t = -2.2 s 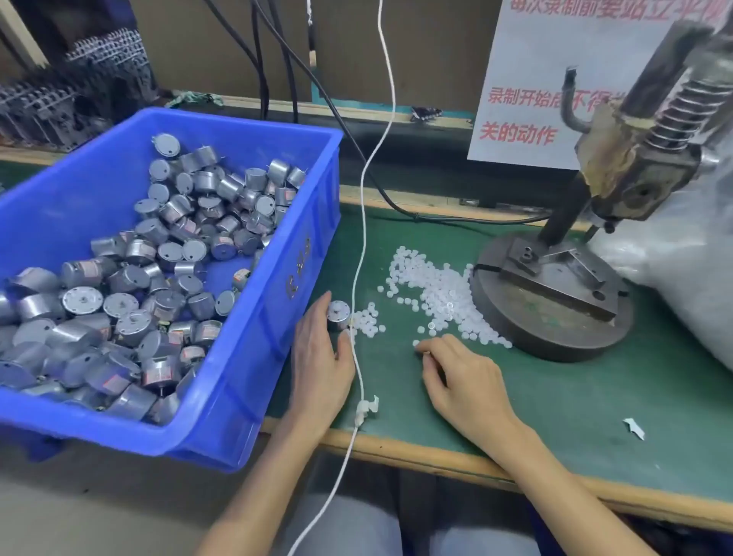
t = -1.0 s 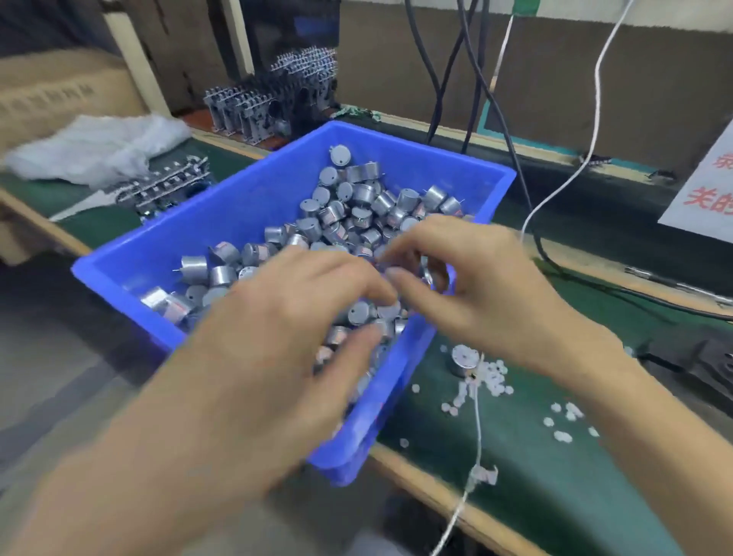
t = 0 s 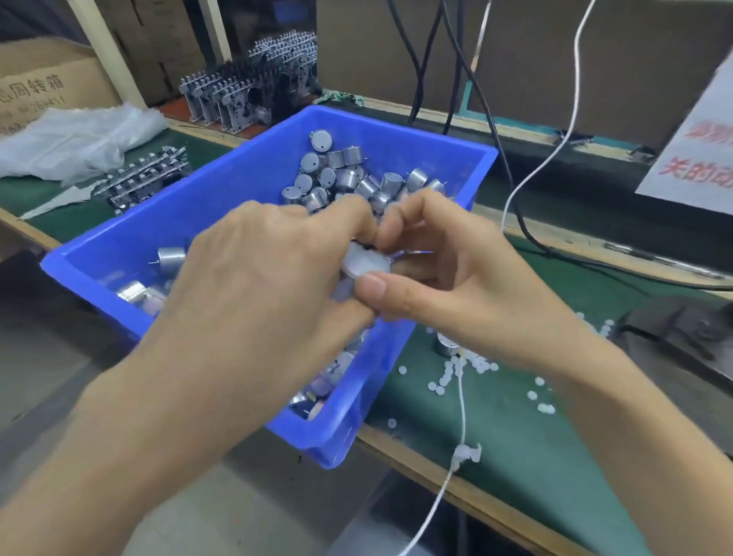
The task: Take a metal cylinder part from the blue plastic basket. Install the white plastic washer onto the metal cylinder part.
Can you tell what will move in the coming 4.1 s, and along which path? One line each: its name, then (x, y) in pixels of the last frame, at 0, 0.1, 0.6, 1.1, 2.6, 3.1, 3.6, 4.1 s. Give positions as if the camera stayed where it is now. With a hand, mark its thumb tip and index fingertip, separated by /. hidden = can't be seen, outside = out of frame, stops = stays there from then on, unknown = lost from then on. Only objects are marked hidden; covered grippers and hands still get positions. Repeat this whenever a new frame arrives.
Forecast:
silver metal cylinder: (366, 266) (481, 295) (626, 431) (655, 453) (606, 440) (608, 439) (624, 433) outside
white plastic washer: hidden hidden (549, 408) hidden hidden hidden (599, 440) hidden
left hand: (391, 279)/(369, 246) (476, 328)/(476, 280) (560, 410)/(555, 395) (596, 441)/(609, 454) (615, 461)/(607, 417) (613, 442)/(612, 431) (615, 460)/(633, 418) outside
right hand: (347, 288)/(376, 253) (471, 319)/(491, 269) (629, 439)/(611, 406) (662, 465)/(657, 431) (601, 448)/(597, 429) (599, 447)/(596, 423) (620, 432)/(625, 425) outside

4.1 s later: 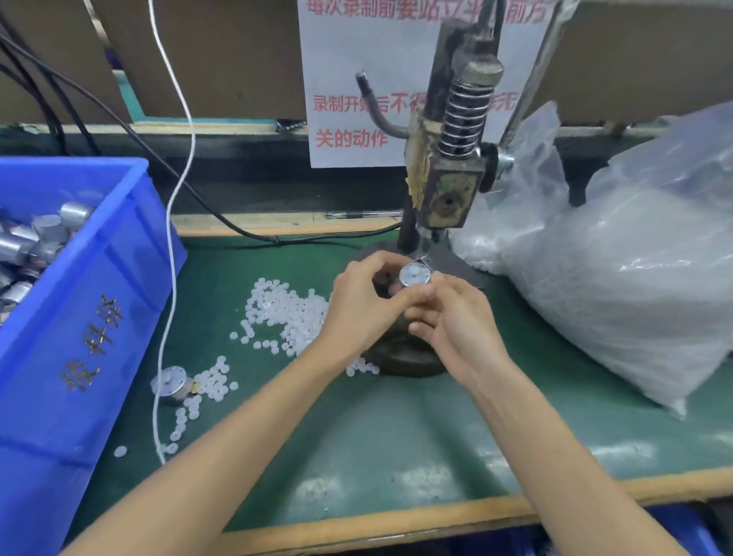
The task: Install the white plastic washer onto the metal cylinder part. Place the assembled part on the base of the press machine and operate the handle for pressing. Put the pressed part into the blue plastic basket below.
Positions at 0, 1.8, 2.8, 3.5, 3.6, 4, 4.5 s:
silver metal cylinder: (415, 276) hidden (637, 512) outside outside hidden hidden
metal press handle: (533, 80) hidden hidden hidden hidden hidden (551, 141)

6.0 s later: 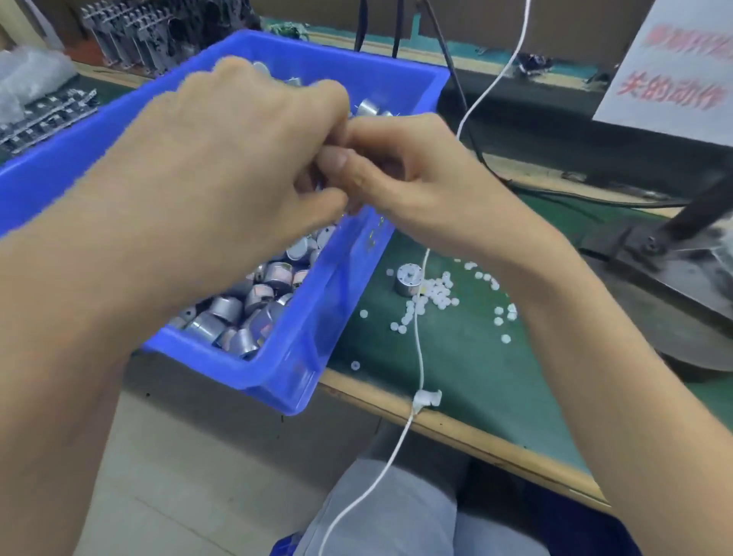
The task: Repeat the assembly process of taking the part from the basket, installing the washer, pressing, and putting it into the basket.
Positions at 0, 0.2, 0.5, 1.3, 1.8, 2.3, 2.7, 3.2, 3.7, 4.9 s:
silver metal cylinder: hidden hidden (569, 335) (552, 337) (549, 337) (549, 340) (546, 341) (555, 338) (634, 314) (703, 265)
white plastic washer: hidden hidden (553, 338) (553, 338) (552, 332) (558, 324) (599, 314) (665, 298) outside hidden
right hand: (316, 152)/(320, 184) (484, 218)/(477, 221) (553, 339)/(559, 317) (547, 342)/(546, 320) (544, 341)/(545, 322) (547, 346)/(545, 325) (541, 345)/(540, 319) (550, 349)/(532, 315) (631, 311)/(631, 295) unknown

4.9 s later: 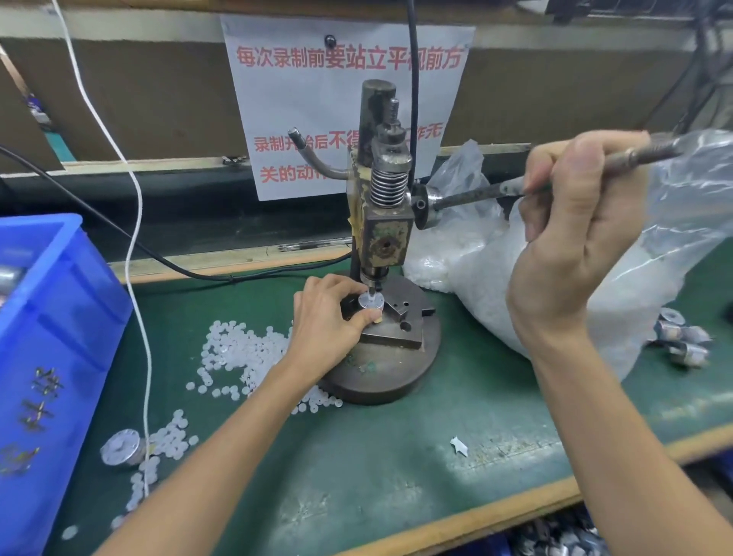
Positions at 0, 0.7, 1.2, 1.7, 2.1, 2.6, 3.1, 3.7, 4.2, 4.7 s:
silver metal cylinder: (371, 303) (477, 383) outside hidden hidden hidden hidden hidden hidden hidden
silver metal cylinder: hidden hidden hidden hidden hidden hidden hidden outside (281, 395) (294, 419)
metal press handle: (550, 179) (446, 91) stops
left hand: (380, 304)/(365, 283) (488, 398)/(481, 379) outside outside (654, 501)/(670, 459) (289, 340)/(301, 309) outside outside (226, 439)/(214, 420) (271, 425)/(272, 432)
right hand: (578, 143)/(562, 159) (479, 372)/(478, 373) outside outside (664, 460)/(664, 464) (306, 313)/(294, 320) outside outside (270, 403)/(275, 384) (294, 421)/(285, 398)

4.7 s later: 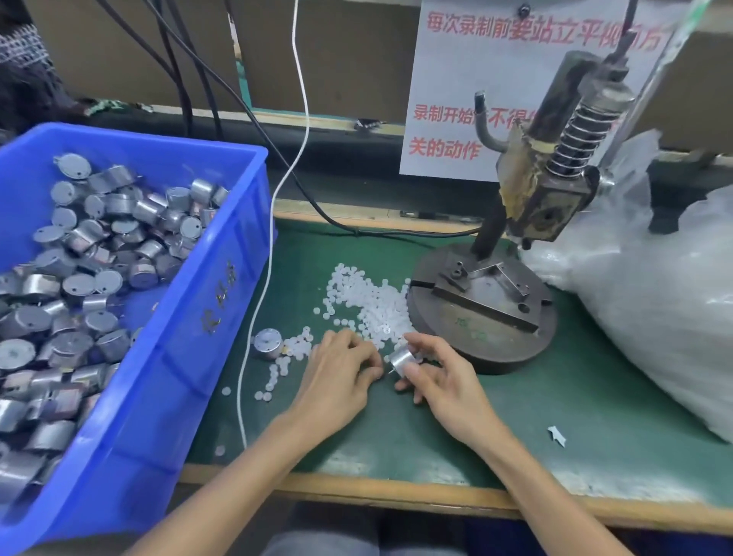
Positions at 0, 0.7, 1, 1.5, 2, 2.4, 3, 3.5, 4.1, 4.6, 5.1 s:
silver metal cylinder: (404, 361) (386, 360) (381, 361) (394, 357) (387, 358) (382, 368) (376, 371) (377, 368) (486, 282) (494, 277) (494, 277)
white plastic washer: hidden (374, 373) (366, 372) (352, 371) (362, 377) (371, 383) hidden hidden hidden hidden hidden
metal press handle: (655, 78) (655, 78) (655, 78) (655, 78) (655, 78) (655, 78) (655, 78) (655, 78) (655, 78) (667, 58) outside
left hand: (381, 361)/(381, 367) (375, 371)/(375, 365) (371, 372)/(372, 366) (366, 376)/(362, 360) (376, 380)/(380, 377) (378, 382)/(375, 369) (376, 397)/(377, 363) (362, 401)/(382, 345) (503, 295)/(483, 264) (515, 291)/(493, 259) (517, 288)/(491, 260)
right hand: (403, 364)/(401, 342) (385, 365)/(378, 351) (382, 366)/(378, 349) (397, 359)/(388, 345) (387, 359)/(381, 345) (382, 367)/(374, 354) (378, 373)/(364, 352) (374, 378)/(366, 362) (523, 302)/(523, 295) outside outside

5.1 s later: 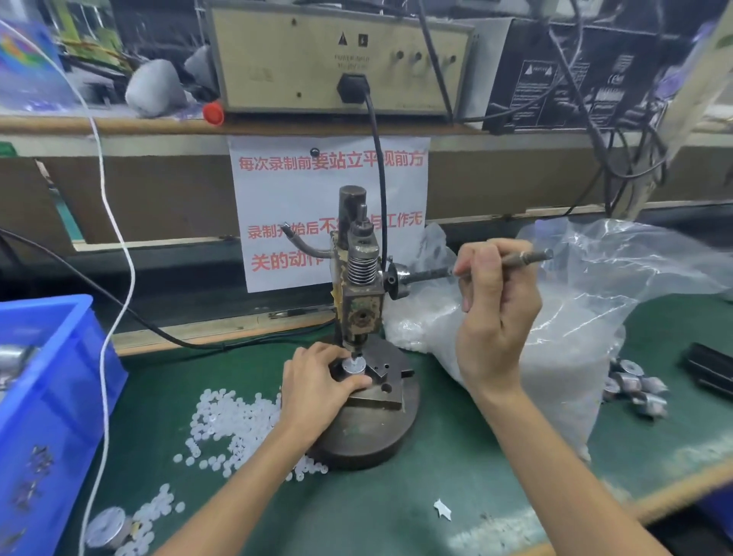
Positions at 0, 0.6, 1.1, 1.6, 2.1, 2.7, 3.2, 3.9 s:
silver metal cylinder: (354, 366) (403, 403) outside hidden hidden hidden hidden hidden
metal press handle: (475, 268) (409, 191) stops
left hand: (374, 371)/(349, 349) (421, 418)/(405, 393) outside outside (509, 509)/(510, 478) outside outside (141, 497)/(154, 440)
right hand: (485, 245)/(471, 261) (417, 382)/(417, 373) outside outside (527, 474)/(537, 489) outside outside (194, 432)/(185, 444)

